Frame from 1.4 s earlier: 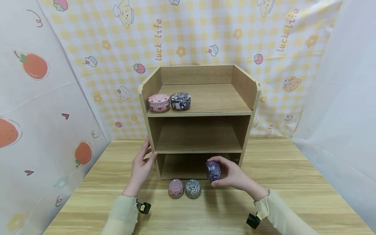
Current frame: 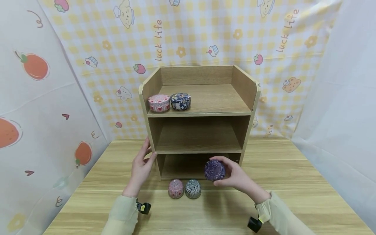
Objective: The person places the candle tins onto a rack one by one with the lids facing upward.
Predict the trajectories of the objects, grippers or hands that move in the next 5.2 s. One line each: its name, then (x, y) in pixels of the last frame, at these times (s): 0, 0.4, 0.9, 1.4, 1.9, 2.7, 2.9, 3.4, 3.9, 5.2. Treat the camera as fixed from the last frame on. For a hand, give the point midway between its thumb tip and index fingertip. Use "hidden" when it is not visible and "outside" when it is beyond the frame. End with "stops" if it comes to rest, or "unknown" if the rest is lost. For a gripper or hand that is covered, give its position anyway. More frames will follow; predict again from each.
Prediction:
purple patterned candle tin: (215, 170) (216, 168) (217, 165) (217, 162) (217, 161) (218, 159) (218, 159) (218, 158) (218, 157) (220, 148)
right hand: (210, 173) (212, 170) (213, 167) (213, 163) (212, 162) (213, 160) (213, 160) (213, 159) (214, 158) (215, 149)

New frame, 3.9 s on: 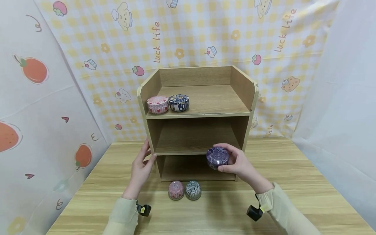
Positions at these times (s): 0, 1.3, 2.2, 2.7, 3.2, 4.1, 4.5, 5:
purple patterned candle tin: (217, 157) (219, 148) (217, 138) (216, 131) (215, 125) (212, 111) (211, 105) (209, 99)
right hand: (213, 159) (214, 149) (213, 138) (211, 131) (211, 125) (208, 110) (207, 103) (206, 97)

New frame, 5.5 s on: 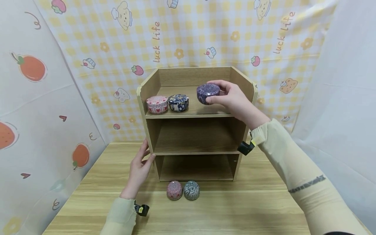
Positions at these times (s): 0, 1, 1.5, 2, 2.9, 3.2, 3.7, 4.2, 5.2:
purple patterned candle tin: (208, 94) (207, 91) (205, 93) (201, 97) (199, 99) stops
right hand: (204, 92) (204, 88) (201, 91) (198, 95) (196, 96) (195, 96) (195, 96) (202, 97) (207, 143)

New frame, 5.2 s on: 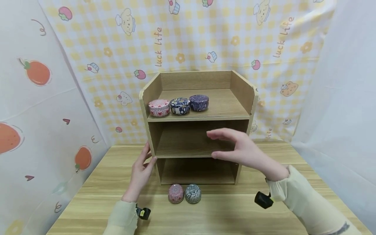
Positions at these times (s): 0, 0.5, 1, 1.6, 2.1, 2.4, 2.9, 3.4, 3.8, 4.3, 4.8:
green and white patterned candle tin: (193, 194) (193, 194) (193, 194) (193, 194) (193, 194) (193, 193) (193, 194) (194, 191) (193, 188) stops
right hand: (208, 145) (198, 174) (193, 185) (191, 192) (190, 195) (190, 195) (190, 196) (190, 194) (190, 191) stops

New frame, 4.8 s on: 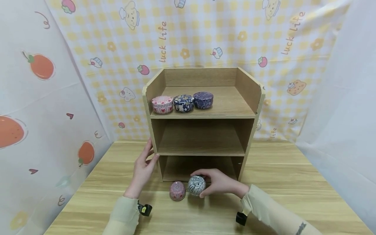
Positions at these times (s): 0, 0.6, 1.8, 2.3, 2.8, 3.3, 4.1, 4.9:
green and white patterned candle tin: (196, 185) (196, 183) (197, 180) (197, 179) (197, 178) (196, 173) (198, 168) (198, 162)
right hand: (193, 187) (194, 186) (192, 181) (192, 181) (191, 180) (191, 176) (192, 169) (192, 162)

